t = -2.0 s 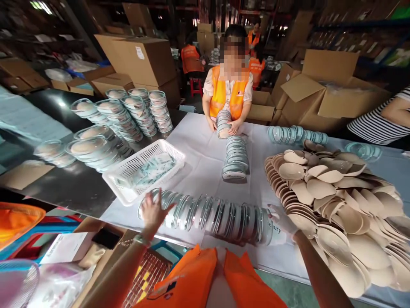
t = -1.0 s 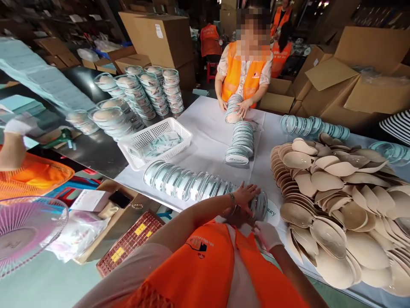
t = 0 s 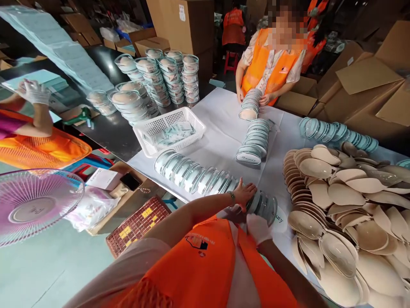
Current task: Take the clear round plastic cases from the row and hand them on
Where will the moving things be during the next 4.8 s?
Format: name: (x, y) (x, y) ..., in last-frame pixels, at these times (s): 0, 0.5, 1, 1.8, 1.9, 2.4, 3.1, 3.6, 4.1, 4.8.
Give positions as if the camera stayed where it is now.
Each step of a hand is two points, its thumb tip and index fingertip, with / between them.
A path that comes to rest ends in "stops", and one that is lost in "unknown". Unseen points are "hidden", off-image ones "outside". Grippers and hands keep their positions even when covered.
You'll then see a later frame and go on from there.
left hand: (246, 210)/(258, 190) (233, 203)/(245, 183) (232, 204)/(245, 184) (225, 194)/(234, 176) (225, 195)/(234, 176) (214, 193)/(225, 171) (215, 193)/(226, 175) (204, 189)/(216, 169) (205, 188)/(216, 170) (195, 184)/(206, 163)
right hand: (244, 220)/(247, 219) (243, 178)/(245, 175) (233, 210)/(236, 210) (229, 184)/(233, 185) (227, 197)/(229, 199) (227, 169)/(227, 168) (214, 205)/(213, 208) (213, 168)/(217, 167) unknown

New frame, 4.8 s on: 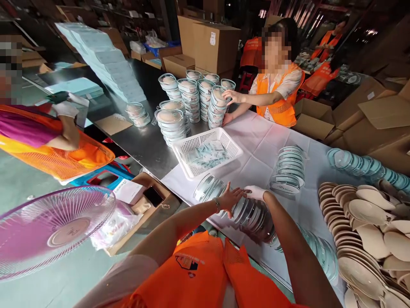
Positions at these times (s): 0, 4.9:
row of clear round plastic cases: (256, 217) (236, 208)
right hand: (244, 195)/(242, 193) (314, 200)/(311, 197)

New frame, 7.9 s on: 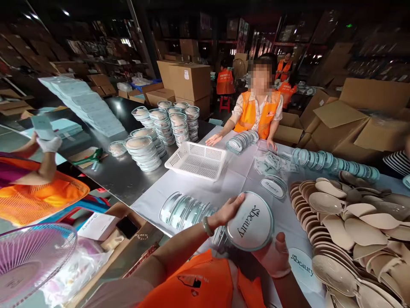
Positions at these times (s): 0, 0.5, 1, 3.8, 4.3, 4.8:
bunch of clear round plastic cases: hidden (252, 208) (272, 192) hidden hidden hidden
bunch of clear round plastic cases: hidden hidden (263, 239) (238, 213) (254, 228) (254, 215)

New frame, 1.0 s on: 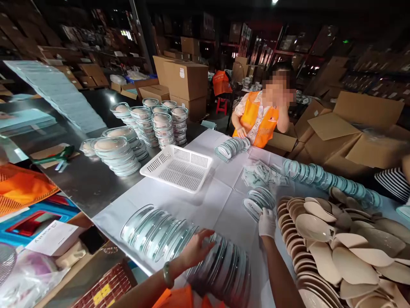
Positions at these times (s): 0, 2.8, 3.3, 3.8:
bunch of clear round plastic cases: (237, 275) (204, 247) (222, 268) (225, 250)
left hand: (216, 241)/(218, 234) (189, 211)/(203, 209) (217, 227)/(227, 227) (213, 210)/(219, 220)
right hand: (263, 214)/(262, 209) (215, 273)/(217, 262) (259, 282)/(231, 259) (231, 277)/(229, 264)

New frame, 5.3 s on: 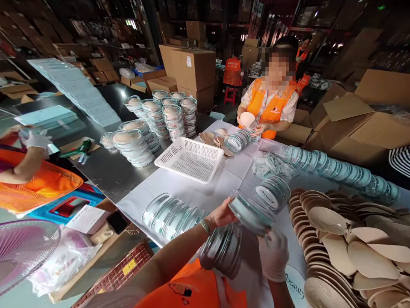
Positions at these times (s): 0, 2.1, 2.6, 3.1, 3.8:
bunch of clear round plastic cases: (227, 248) (214, 252) (172, 231) (249, 215) (258, 200)
bunch of clear round plastic cases: hidden hidden hidden (218, 241) (215, 230)
left hand: (229, 193)/(237, 200) (203, 199)/(225, 202) unknown
right hand: (261, 230)/(263, 228) (203, 280)/(210, 237) (161, 262)/(134, 249) (254, 221)/(254, 213) (225, 235)/(226, 231)

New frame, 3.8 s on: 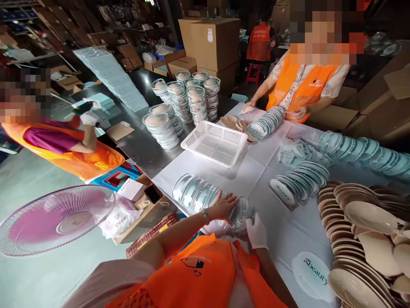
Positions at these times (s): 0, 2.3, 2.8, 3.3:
bunch of clear round plastic cases: (239, 213) (254, 219) (226, 196) (249, 200)
left hand: (235, 227)/(241, 201) (242, 185)/(253, 185) unknown
right hand: (249, 219)/(250, 215) (277, 250)/(274, 232) (201, 237)/(194, 224) (243, 226)/(250, 216)

